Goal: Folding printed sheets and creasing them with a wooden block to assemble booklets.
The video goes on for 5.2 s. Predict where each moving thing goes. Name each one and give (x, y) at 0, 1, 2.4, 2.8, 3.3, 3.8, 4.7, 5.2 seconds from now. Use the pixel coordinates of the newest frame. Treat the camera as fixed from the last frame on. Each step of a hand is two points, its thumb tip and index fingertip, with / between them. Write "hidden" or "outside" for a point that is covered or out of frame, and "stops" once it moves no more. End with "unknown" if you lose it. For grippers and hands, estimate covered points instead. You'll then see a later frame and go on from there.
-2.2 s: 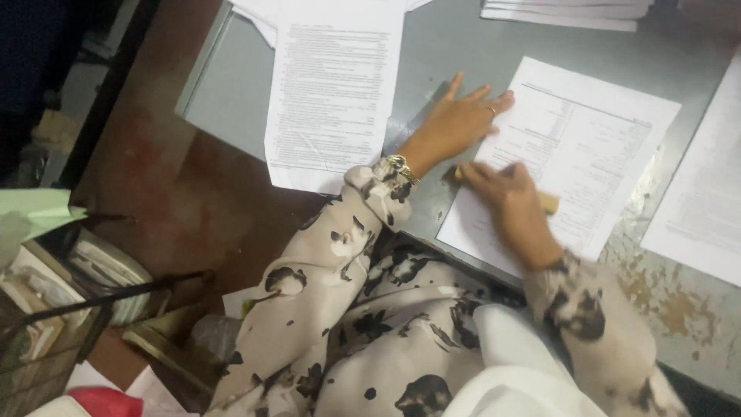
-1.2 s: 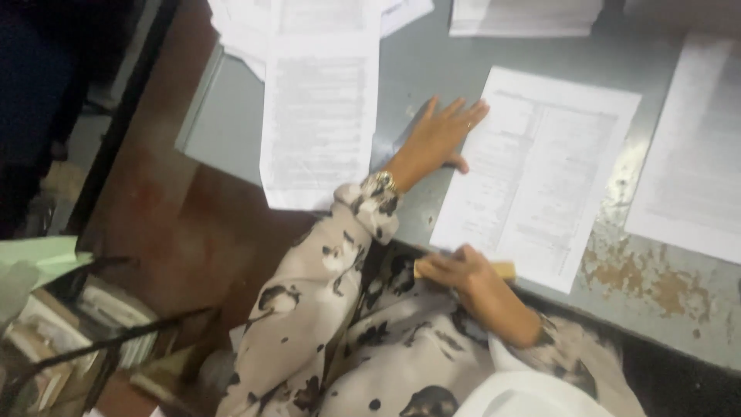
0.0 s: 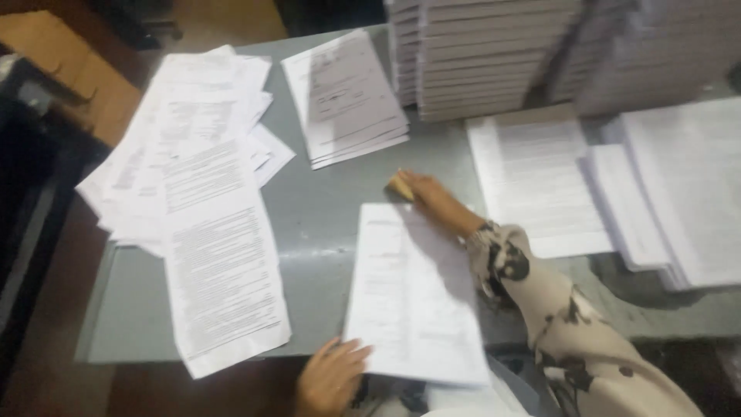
wooden block: (403, 186) (417, 249) (417, 249) (417, 249) (417, 249) (417, 249) hidden hidden
folded printed booklet: (415, 292) (507, 180) (517, 170) stops
large printed sheet: (222, 257) (222, 257) (222, 257) (222, 257) (222, 257) (222, 257) (240, 247) (344, 275)
left hand: (359, 375)/(366, 363) (486, 192)/(440, 183) (506, 228)/(497, 213) (493, 230)/(485, 214) (513, 235)/(500, 213) (385, 280)/(376, 264) (294, 315)/(294, 311) (423, 354)/(425, 353)
right hand: (411, 184)/(398, 172) (598, 243)/(611, 227) (556, 254)/(574, 241) (552, 260)/(575, 237) (575, 249)/(595, 230) (483, 280)/(494, 255) unknown

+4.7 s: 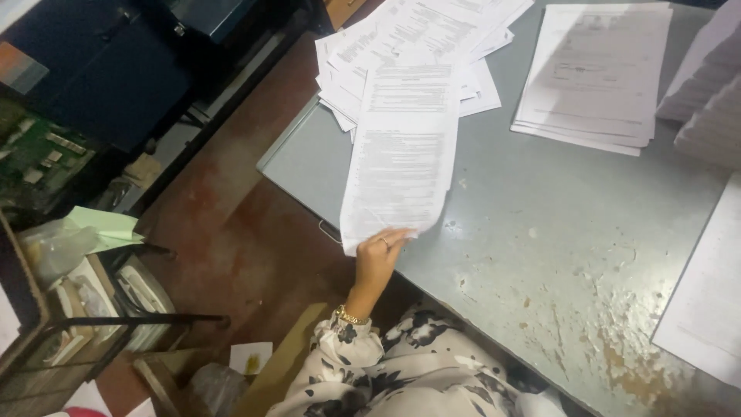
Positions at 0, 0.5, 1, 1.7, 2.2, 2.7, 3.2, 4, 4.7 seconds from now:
large printed sheet: (401, 156) (470, 240) (460, 284) (436, 278) (430, 270) (478, 300) (454, 258) (438, 238) (439, 243)
small folded printed sheet: hidden hidden hidden (484, 290) (461, 262) (512, 279) (485, 234) (472, 223) (465, 225)
left hand: (409, 238)/(413, 235) (496, 353)/(498, 354) (470, 385)/(465, 386) (310, 300)/(312, 298) (312, 299)/(317, 295) (329, 294)/(336, 295) (302, 228)/(317, 231) (328, 252)/(311, 232) (324, 259)/(321, 257)

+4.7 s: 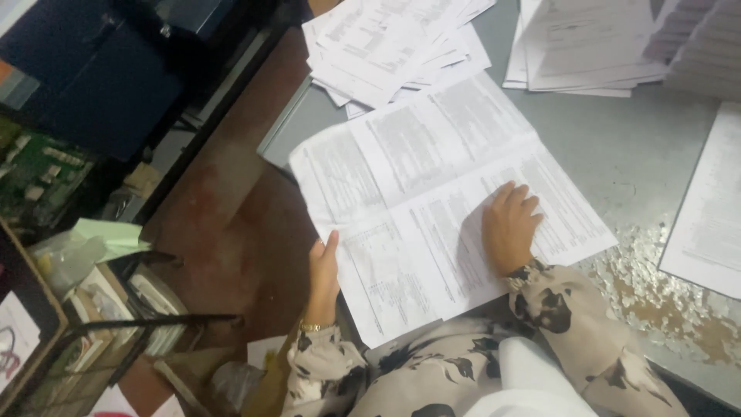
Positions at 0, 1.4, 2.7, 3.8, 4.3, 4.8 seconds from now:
large printed sheet: (446, 203) (537, 196) (553, 194) (554, 184) stops
small folded printed sheet: (469, 183) (498, 200) (503, 203) (549, 222) (498, 202) (493, 208)
left hand: (335, 226)/(331, 228) (343, 202)/(342, 198) (413, 228)/(408, 198) (432, 213)/(428, 201) (413, 193)/(408, 181) (420, 210)/(415, 198)
right hand: (489, 208)/(514, 187) (711, 210)/(732, 211) (580, 202)/(602, 176) (647, 234)/(646, 228) (612, 246)/(626, 218) (638, 269)/(644, 251)

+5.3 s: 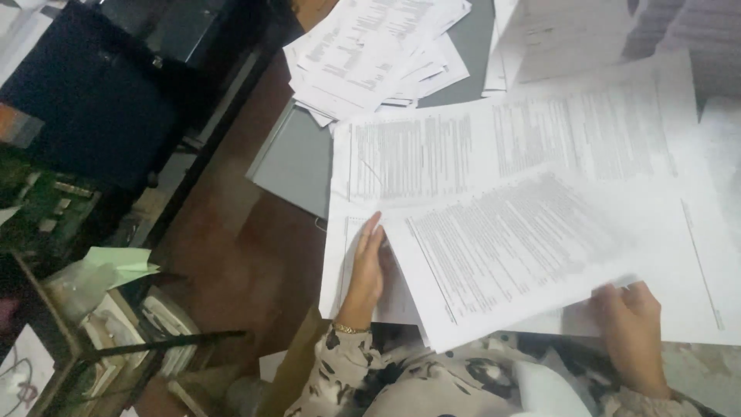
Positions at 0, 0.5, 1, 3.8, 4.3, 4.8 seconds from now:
large printed sheet: (515, 191) (515, 191) (515, 191) (398, 113) (578, 154) (658, 238)
small folded printed sheet: (515, 255) (434, 208) (359, 54) hidden (334, 59) (334, 59)
left hand: (380, 227)/(380, 213) (326, 194)/(323, 184) (315, 101)/(309, 102) (314, 264)/(320, 261) (350, 236)/(349, 236) (428, 224)/(423, 204)
right hand: (602, 292)/(596, 293) (587, 283)/(591, 252) (672, 296)/(679, 286) unknown

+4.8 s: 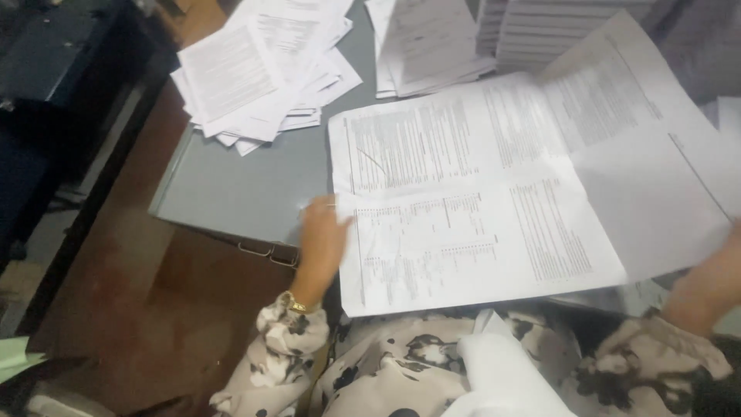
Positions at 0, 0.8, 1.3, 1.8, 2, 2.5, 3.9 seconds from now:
large printed sheet: (527, 180) (446, 186) (440, 190) (445, 192) (449, 182) (432, 177) (423, 175)
left hand: (352, 217)/(344, 201) (459, 252)/(464, 222) (344, 250)/(346, 241) (359, 204)/(346, 188) (358, 188)/(352, 173) stops
right hand: (739, 220)/(740, 218) (422, 268)/(403, 261) (423, 282)/(406, 271) (430, 289)/(408, 279) (424, 286)/(403, 258) (407, 275)/(372, 264) (381, 284)/(352, 268)

